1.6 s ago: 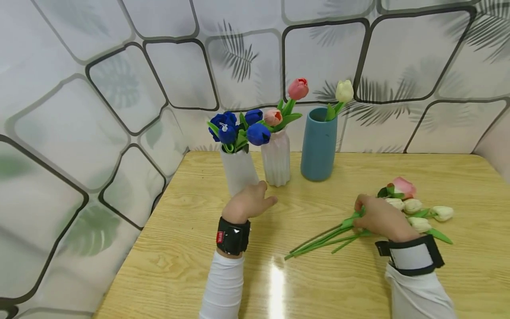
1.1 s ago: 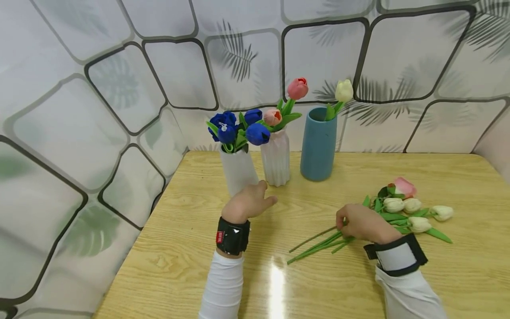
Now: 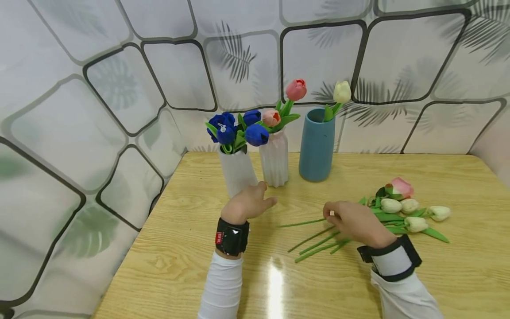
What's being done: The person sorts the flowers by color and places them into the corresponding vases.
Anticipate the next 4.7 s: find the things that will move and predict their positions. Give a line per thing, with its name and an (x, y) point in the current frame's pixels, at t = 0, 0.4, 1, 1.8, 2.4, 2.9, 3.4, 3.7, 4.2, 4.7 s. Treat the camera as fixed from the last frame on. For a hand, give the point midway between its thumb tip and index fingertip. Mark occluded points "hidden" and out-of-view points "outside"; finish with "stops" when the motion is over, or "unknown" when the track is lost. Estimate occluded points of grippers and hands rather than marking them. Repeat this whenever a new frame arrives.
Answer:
white artificial tulip: (368, 209) (362, 205) (356, 200) (367, 193) (410, 185) (394, 167) (361, 134) (351, 121) (364, 97) (343, 94)
left hand: (272, 194) (272, 195) (269, 194) (270, 193) (299, 180) (312, 158) (311, 146) stops
right hand: (325, 218) (323, 205) (325, 196) (332, 186) (351, 170) (346, 131) (330, 122) (323, 118) (332, 108) (327, 115)

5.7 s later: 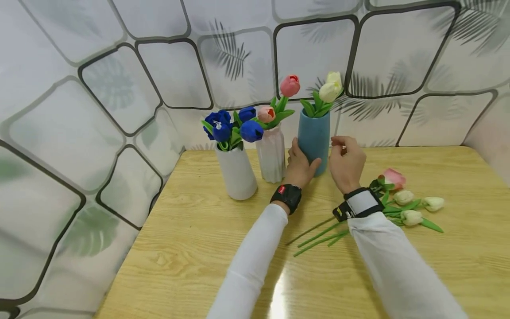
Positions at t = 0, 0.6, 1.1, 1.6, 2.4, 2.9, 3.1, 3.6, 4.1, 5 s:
pink artificial rose: (379, 186) (379, 186) (379, 186) (370, 186) (376, 186) (384, 184) (389, 180) (386, 197) (367, 202) (310, 133)
left hand: (306, 147) (301, 162) (301, 164) (301, 166) (293, 164) (273, 167) (272, 167) (277, 168) stops
right hand: (337, 140) (359, 171) (337, 202) (337, 214) (348, 190) (346, 185) (344, 181) (332, 178) (313, 162) (280, 130)

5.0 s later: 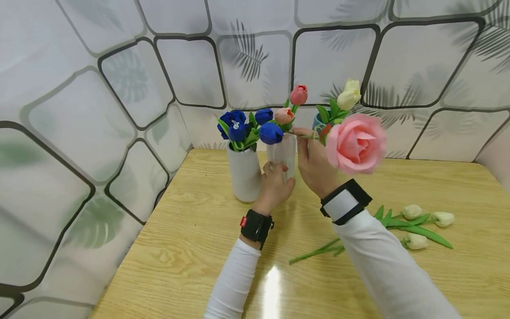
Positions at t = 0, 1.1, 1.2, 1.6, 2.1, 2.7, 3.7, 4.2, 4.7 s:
pink artificial rose: (331, 138) (309, 103) (303, 101) (295, 102) (289, 105) (279, 106) stops
white artificial tulip: (410, 242) (410, 242) (410, 242) (410, 242) (410, 242) (410, 242) (410, 242) (397, 231) (395, 226)
right hand: (296, 134) (290, 124) (290, 124) (286, 124) (285, 127) (293, 143) (318, 233) (327, 249) (322, 231)

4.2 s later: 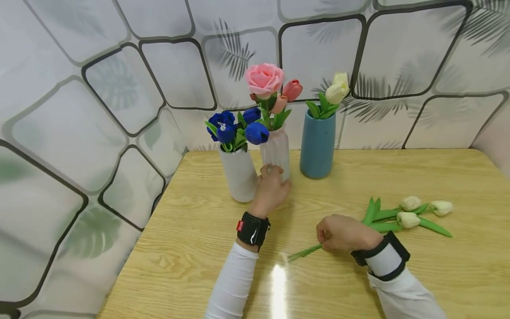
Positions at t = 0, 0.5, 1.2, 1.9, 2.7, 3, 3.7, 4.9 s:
white artificial tulip: (379, 228) (378, 223) (378, 216) (382, 193) (389, 197) (392, 196) (392, 188) hidden
left hand: (285, 175) (285, 176) (285, 176) (296, 189) (312, 153) stops
right hand: (323, 245) (318, 228) (331, 219) (346, 178) (367, 189) (360, 186) (351, 169) unknown

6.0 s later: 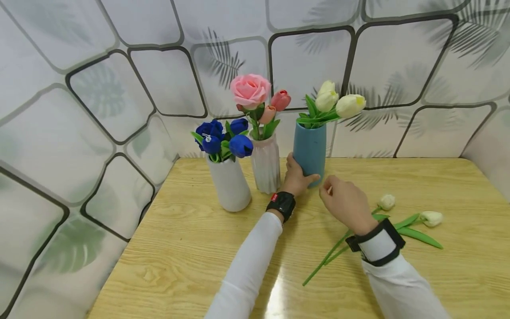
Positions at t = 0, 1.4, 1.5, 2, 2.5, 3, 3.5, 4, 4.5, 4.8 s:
white artificial tulip: (373, 215) (372, 222) (372, 223) (370, 219) (371, 214) (360, 211) (361, 213) (371, 212) (414, 216) (398, 263)
right hand: (322, 189) (334, 228) (335, 228) (332, 221) (336, 211) (339, 211) (337, 210) (345, 210) (348, 208) (336, 214)

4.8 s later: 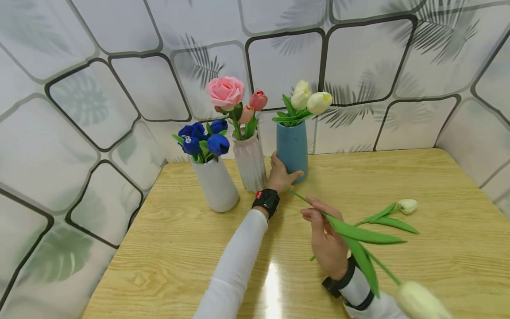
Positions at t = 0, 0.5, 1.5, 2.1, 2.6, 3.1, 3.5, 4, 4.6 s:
white artificial tulip: (359, 241) (338, 196) (308, 130) (291, 103) (296, 95) (291, 111) stops

